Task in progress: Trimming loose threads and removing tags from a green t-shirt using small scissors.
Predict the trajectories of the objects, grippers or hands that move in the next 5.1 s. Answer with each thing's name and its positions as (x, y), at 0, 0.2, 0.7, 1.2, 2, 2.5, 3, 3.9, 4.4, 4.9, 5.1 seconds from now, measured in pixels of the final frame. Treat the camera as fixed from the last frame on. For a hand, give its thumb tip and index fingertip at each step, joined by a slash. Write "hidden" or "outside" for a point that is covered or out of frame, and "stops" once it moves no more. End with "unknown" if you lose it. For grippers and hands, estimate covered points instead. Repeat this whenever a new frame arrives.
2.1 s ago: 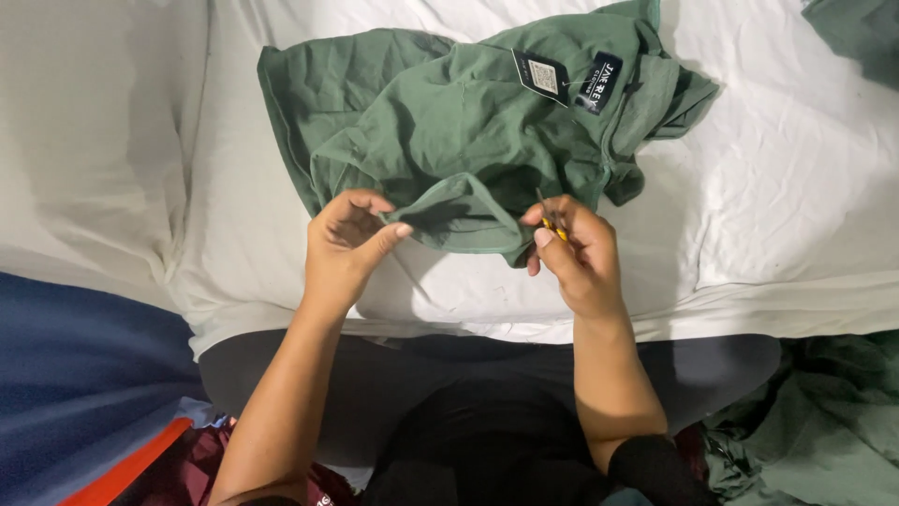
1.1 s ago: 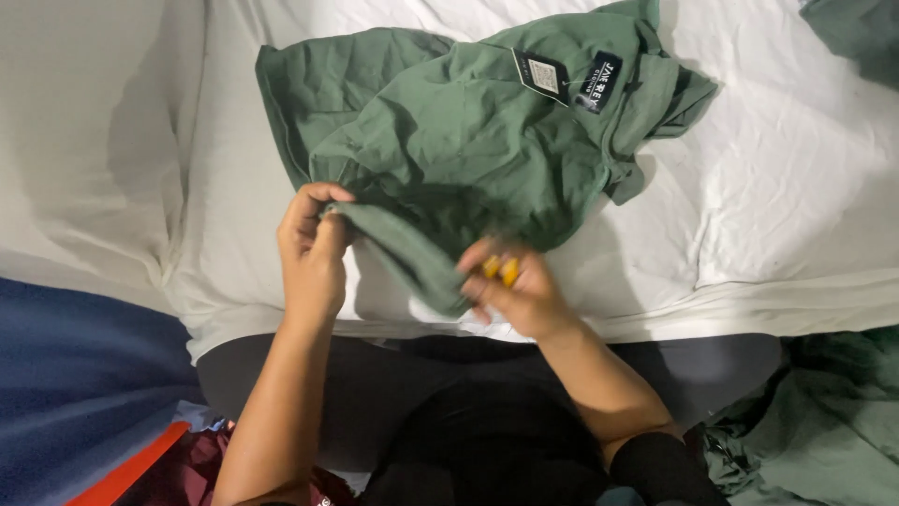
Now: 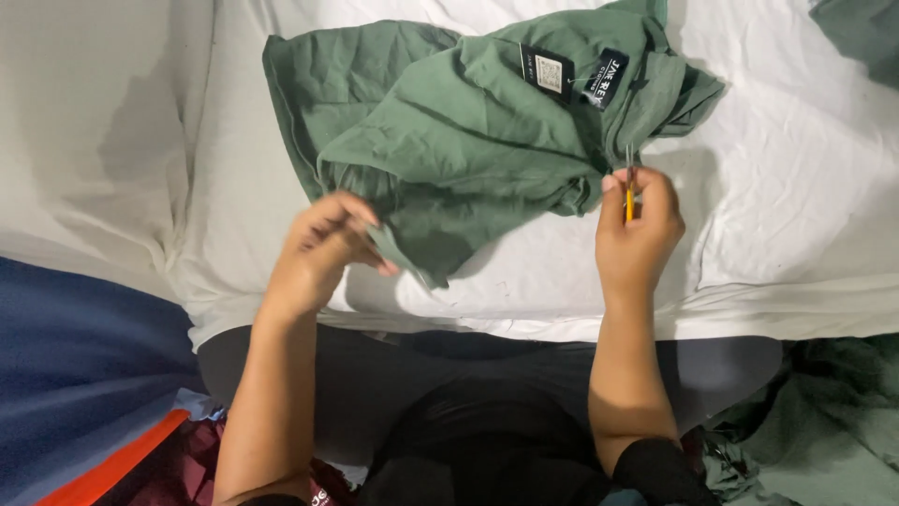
green t-shirt: (464, 124) (468, 121) (460, 115) (470, 18) (475, 101) (474, 103) (479, 101) (484, 79) stops
small yellow-handled scissors: (631, 194) (533, 279) (588, 207) outside (645, 214) (565, 236) (540, 242) (619, 147) (608, 155) (618, 158) (606, 165)
left hand: (364, 226)/(376, 218) (422, 266)/(434, 256) (365, 213)/(296, 131) (265, 17)/(256, 17) (343, 177)/(321, 181) (532, 293)/(528, 215) (446, 182)/(445, 190) (442, 167)/(444, 161) (421, 160)/(440, 150) (440, 196)/(447, 142) (442, 203)/(439, 138)
right hand: (615, 176)/(623, 179) (506, 247)/(517, 232) (527, 207)/(574, 157) outside (612, 200)/(615, 195) (539, 235)/(545, 218) (495, 267)/(524, 218) (597, 152)/(589, 143) (595, 154)/(587, 163) (595, 164)/(585, 156) (573, 168)/(576, 159)

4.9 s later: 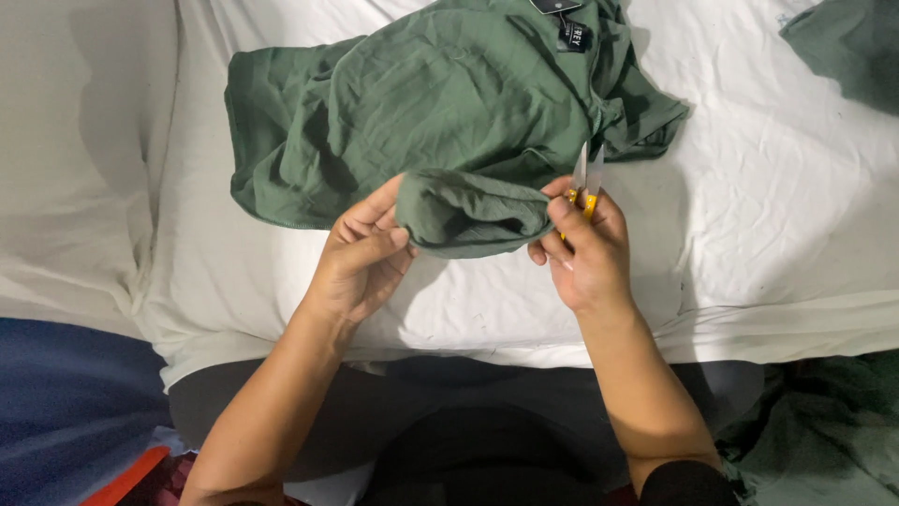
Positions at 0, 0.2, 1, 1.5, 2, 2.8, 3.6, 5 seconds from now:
green t-shirt: (442, 112) (442, 115) (439, 116) (442, 115) (440, 114) (445, 120) (455, 127) (459, 120)
small yellow-handled scissors: (582, 194) (572, 200) (588, 226) (597, 188) (609, 192) (669, 202) (525, 238) (495, 274)
left hand: (403, 237)/(409, 181) (407, 242)/(403, 176) (404, 235)/(413, 213) (423, 236)/(418, 218) (420, 228)/(410, 216) (403, 214)/(417, 201) (469, 266)/(462, 229) (464, 260)/(467, 242)
right hand: (559, 201)/(549, 191) (538, 203)/(542, 193) (567, 219)/(559, 201) (572, 190)/(567, 178) (585, 185)/(579, 191) (640, 203)/(649, 208) (499, 239)/(498, 232) (461, 290)/(474, 238)

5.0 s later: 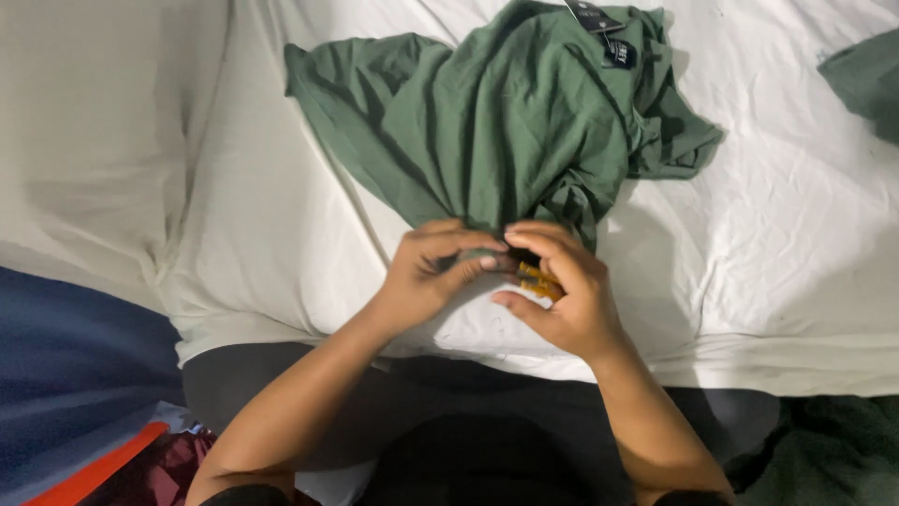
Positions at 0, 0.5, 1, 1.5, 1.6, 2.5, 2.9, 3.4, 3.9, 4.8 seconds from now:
green t-shirt: (506, 124) (512, 119) (545, 139) (543, 127) (586, 133) (571, 142) (562, 160) (480, 78) (503, 102) (530, 138)
small yellow-handled scissors: (528, 278) (528, 273) (856, 272) (779, 222) (890, 260) (574, 270) (631, 217) outside (595, 138) (700, 185)
left hand: (498, 261)/(502, 244) (498, 272)/(499, 262) (405, 193)/(411, 178) (340, 172)/(364, 138) (316, 164)/(337, 142) (454, 244)/(461, 224) (430, 242)/(438, 153) (336, 191)/(346, 149) (293, 206)/(326, 164) (403, 247)/(415, 216)
right hand: (493, 291)/(511, 240) (491, 289)/(512, 241) (822, 238)/(828, 244) (746, 197)/(764, 196) (863, 216)/(872, 219) (549, 264)/(550, 257) (599, 213)/(598, 199) outside (592, 137)/(602, 152) (682, 178)/(688, 166)

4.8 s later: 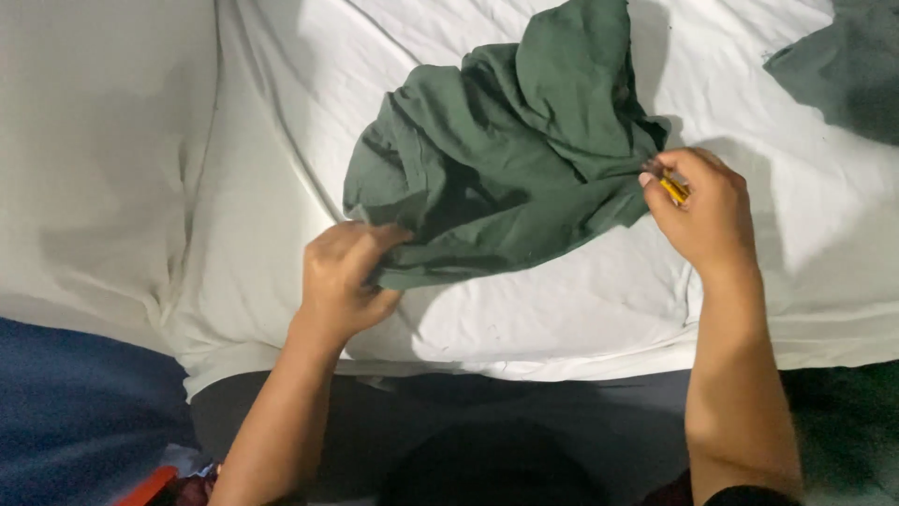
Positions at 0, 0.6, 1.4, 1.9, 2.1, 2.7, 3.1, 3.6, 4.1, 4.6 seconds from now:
green t-shirt: (506, 155) (518, 160) (526, 171) (520, 173) (520, 173) (520, 174) (521, 173) (519, 173) (528, 169) (546, 183)
small yellow-handled scissors: (669, 184) (568, 282) (594, 257) (581, 253) (537, 248) (573, 238) (545, 245) (563, 240) (528, 299) (689, 303)
left hand: (397, 265)/(405, 236) (460, 275)/(448, 257) (494, 315)/(499, 246) (507, 298)/(510, 289) (499, 303)/(508, 289) (487, 302)/(501, 285) (490, 305)/(496, 295) (482, 303)/(495, 289) (494, 292)/(485, 278) (459, 231)/(436, 223)
right hand: (651, 179)/(655, 168) (546, 289)/(542, 281) (569, 251)/(561, 253) (559, 251)/(561, 249) (520, 245)/(520, 228) (549, 228)/(550, 236) (525, 239)/(528, 229) (543, 224)/(543, 230) (505, 322)/(522, 284) (633, 345)/(639, 327)

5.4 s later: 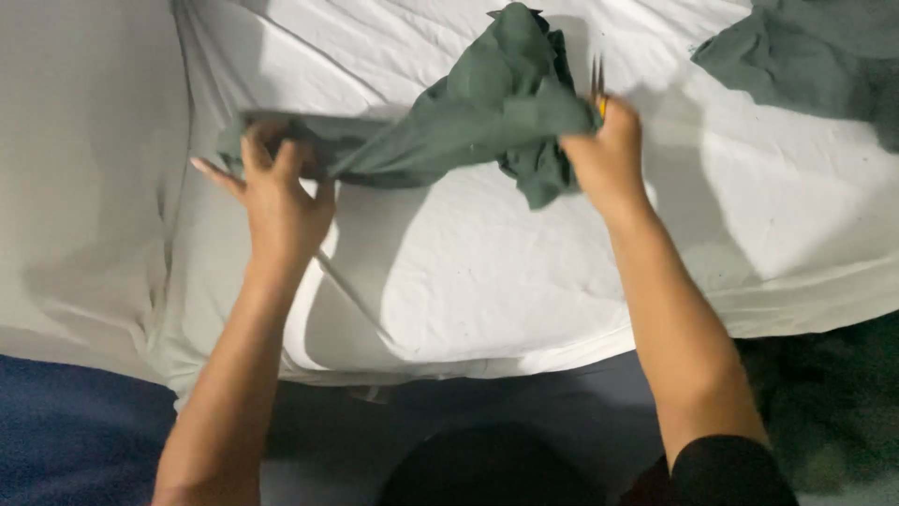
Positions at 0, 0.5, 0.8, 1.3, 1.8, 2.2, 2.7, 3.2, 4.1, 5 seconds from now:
green t-shirt: (464, 124) (409, 71) (461, 144) (457, 165) (453, 168) (455, 167) (451, 171) (453, 167) (452, 168) (463, 163)
small yellow-handled scissors: (598, 98) (605, 155) (608, 182) (633, 205) (495, 228) (519, 247) (542, 273) (466, 216) (496, 258) (543, 276)
left hand: (329, 172)/(308, 162) (198, 128)/(198, 90) (331, 258)/(334, 249) (340, 256)/(339, 245) (350, 272)/(354, 246) (355, 269)/(351, 264) (351, 271)/(347, 263) (373, 272)/(352, 261) (356, 268)/(356, 263) (314, 250)/(299, 213)

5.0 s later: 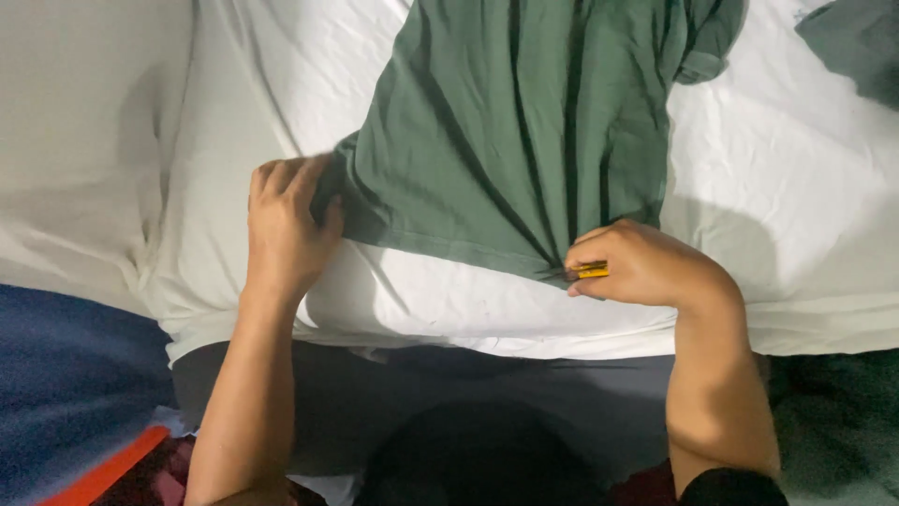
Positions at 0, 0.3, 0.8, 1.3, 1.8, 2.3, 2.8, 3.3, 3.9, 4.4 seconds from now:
green t-shirt: (520, 129) (517, 143) (519, 139) (487, 129) (487, 123) (497, 93) (472, 89) (453, 95) (447, 99) (441, 121)
small yellow-handled scissors: (587, 270) (588, 279) (671, 162) (549, 258) (650, 160) (719, 109) (623, 215) (573, 190) (606, 215) (596, 164)
left hand: (336, 208)/(323, 163) (301, 242)/(308, 231) (362, 211)/(337, 171) (222, 174)/(212, 148) (430, 243)/(445, 240) (238, 210)/(236, 168) (318, 167)/(324, 164) (329, 196)/(345, 163) (496, 237)/(471, 170) (416, 147)/(423, 138)
right hand: (576, 291)/(585, 285) (581, 299)/(593, 293) (647, 165)/(655, 172) (527, 257)/(528, 243) (638, 162)/(637, 156) (681, 117)/(728, 93) (588, 218)/(586, 185) (554, 199)/(563, 147) (563, 230)/(541, 197) (557, 158)/(566, 128)

